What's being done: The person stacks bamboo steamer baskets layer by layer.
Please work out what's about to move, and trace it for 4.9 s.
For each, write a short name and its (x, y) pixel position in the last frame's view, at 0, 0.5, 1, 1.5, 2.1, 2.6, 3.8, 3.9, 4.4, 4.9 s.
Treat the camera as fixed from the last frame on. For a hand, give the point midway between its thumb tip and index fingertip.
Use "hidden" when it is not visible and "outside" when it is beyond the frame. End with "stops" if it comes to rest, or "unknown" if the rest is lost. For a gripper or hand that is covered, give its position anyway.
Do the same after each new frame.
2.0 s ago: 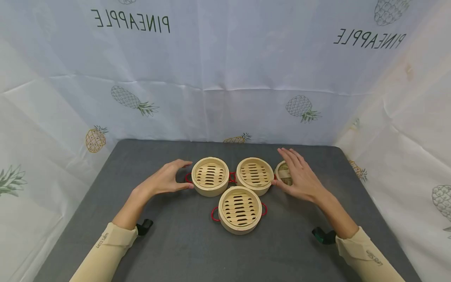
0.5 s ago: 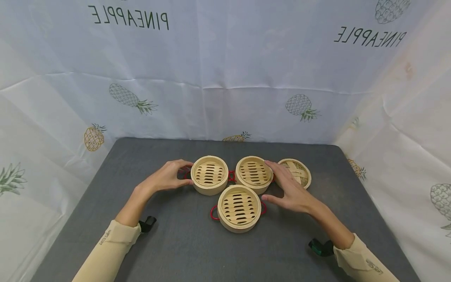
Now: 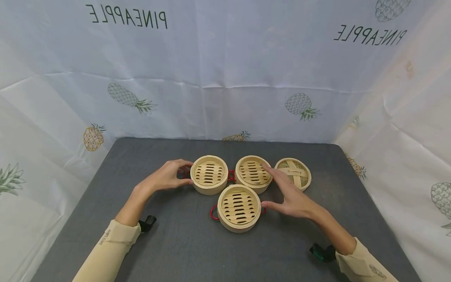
right hand: (263, 187) (259, 197) (257, 204) (254, 210) (251, 210) (248, 211) (240, 212) (239, 212) (238, 210) (237, 209)

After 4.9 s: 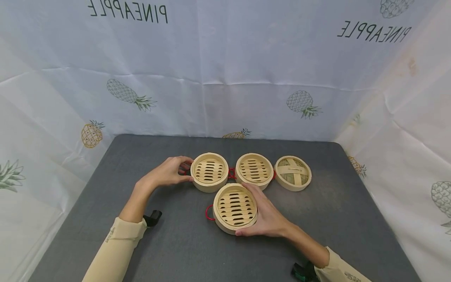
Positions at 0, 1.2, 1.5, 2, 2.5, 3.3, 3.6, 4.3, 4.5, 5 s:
bamboo steamer basket with red handles: (235, 208) (232, 184) (232, 179) (228, 174) (224, 170) (217, 165) (215, 164) (211, 164) stops
right hand: (238, 208) (236, 184) (235, 179) (230, 173) (227, 167) (220, 162) (218, 161) (214, 161) stops

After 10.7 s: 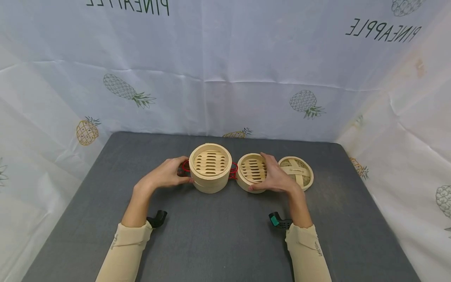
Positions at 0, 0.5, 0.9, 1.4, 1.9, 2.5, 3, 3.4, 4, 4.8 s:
bamboo steamer basket with red handles: (254, 172) (255, 170) (257, 168) (260, 167) (264, 166) (267, 163) (267, 161) (266, 159) (263, 156) (254, 154)
right hand: (255, 170) (256, 168) (258, 166) (262, 166) (266, 164) (269, 161) (269, 159) (269, 157) (267, 155) (258, 153)

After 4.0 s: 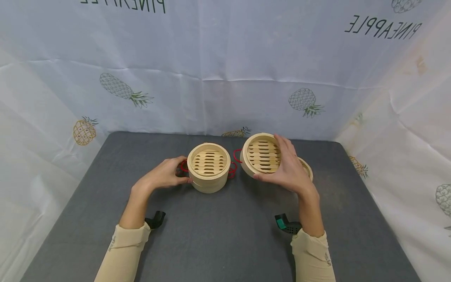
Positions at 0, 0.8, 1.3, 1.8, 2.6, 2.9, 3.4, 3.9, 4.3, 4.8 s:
bamboo steamer basket with red handles: (261, 156) (253, 154) (247, 153) (244, 153) (232, 151) (228, 151) (223, 149) (218, 151) (214, 151) (210, 152)
right hand: (266, 154) (257, 152) (250, 151) (247, 151) (235, 150) unknown

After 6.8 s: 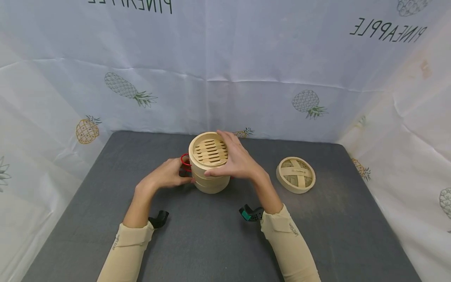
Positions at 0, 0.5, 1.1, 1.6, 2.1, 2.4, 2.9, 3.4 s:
right hand: (209, 150) (210, 151) (210, 149) (219, 152) (239, 155) (253, 153) (273, 152) (291, 155)

